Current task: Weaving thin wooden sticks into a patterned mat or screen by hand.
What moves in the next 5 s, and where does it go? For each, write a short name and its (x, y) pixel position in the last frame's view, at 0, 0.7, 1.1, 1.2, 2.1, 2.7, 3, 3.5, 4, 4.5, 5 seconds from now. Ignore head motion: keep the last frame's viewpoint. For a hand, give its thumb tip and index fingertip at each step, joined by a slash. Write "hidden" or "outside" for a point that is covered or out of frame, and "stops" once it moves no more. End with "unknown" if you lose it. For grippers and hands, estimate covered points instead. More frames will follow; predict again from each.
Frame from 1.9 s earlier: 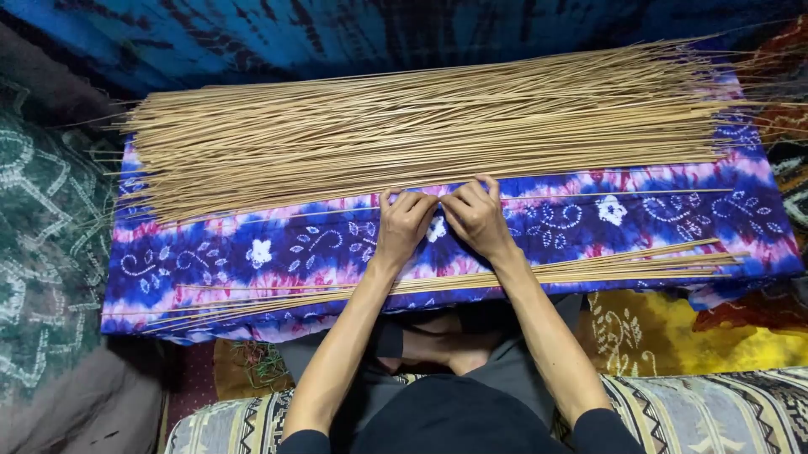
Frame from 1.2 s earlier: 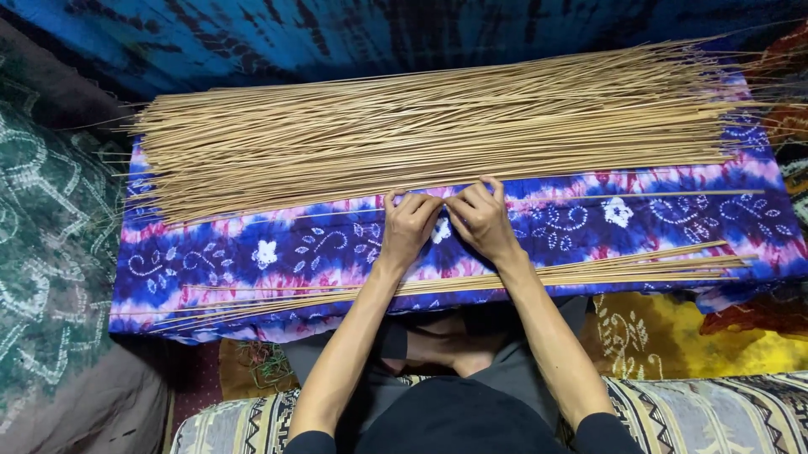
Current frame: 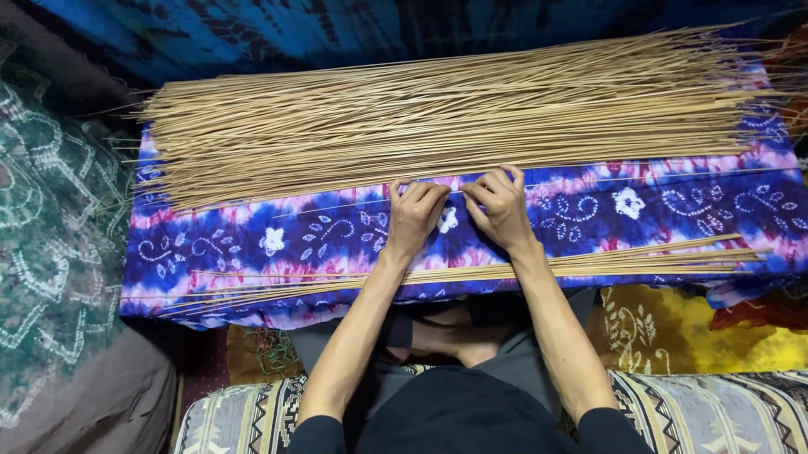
single thin wooden stick: (533, 185) (547, 183) (556, 181) (560, 183) (583, 185) (601, 184) (609, 183) (615, 184) (620, 184) (627, 178) (628, 180)

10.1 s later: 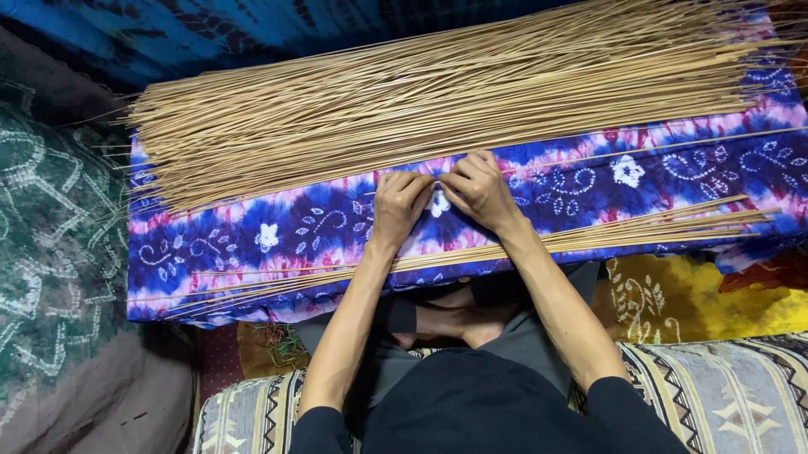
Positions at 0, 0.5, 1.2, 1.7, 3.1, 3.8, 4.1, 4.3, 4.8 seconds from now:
single thin wooden stick: (606, 155) (598, 157) (593, 159) (587, 159) (561, 161) (554, 160) (550, 161) (548, 162) (539, 161)

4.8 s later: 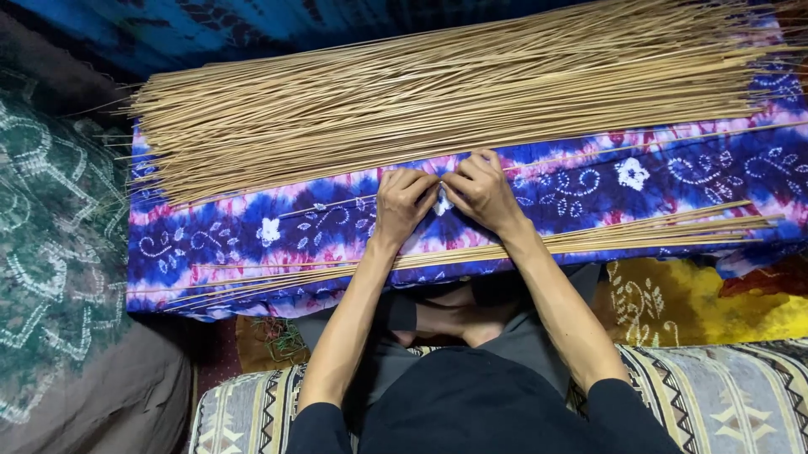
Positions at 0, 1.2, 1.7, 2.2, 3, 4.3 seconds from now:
single thin wooden stick: (545, 161) (530, 165) (520, 166) (510, 169) (496, 174) (465, 175)

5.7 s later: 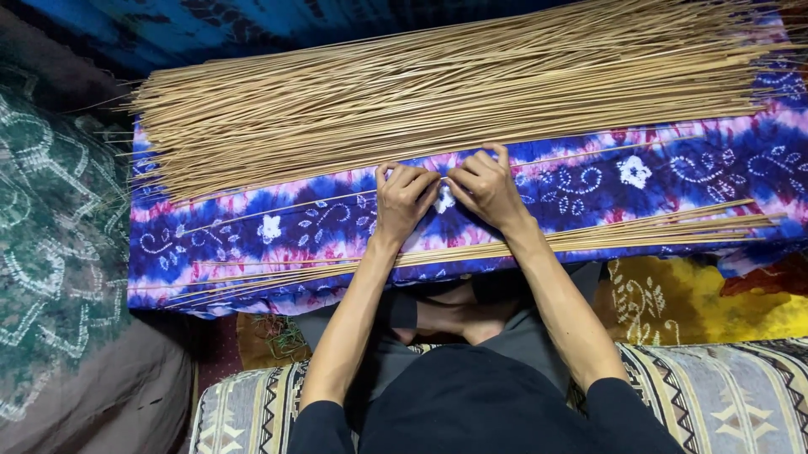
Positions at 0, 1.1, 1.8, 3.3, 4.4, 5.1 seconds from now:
single thin wooden stick: (439, 178) (419, 182) (405, 185) (380, 190) (360, 195) (347, 198)

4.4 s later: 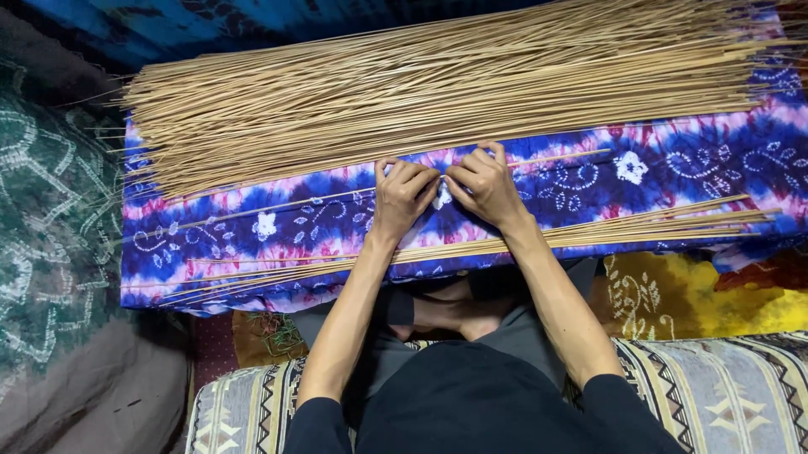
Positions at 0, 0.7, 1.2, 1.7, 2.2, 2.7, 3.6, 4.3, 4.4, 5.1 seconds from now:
single thin wooden stick: (356, 192) (343, 194) (334, 196) (325, 200) (317, 204) (308, 207) (294, 210) (295, 215) (307, 210) (369, 200)
right hand: (445, 175)/(449, 177) (445, 176)/(450, 176) (447, 175)/(453, 175) (452, 174)/(457, 174) (445, 177)/(452, 177) (449, 177)/(453, 175) (459, 175)/(463, 176) (463, 177)/(467, 177) (480, 172)/(484, 174) (525, 188)/(521, 183)

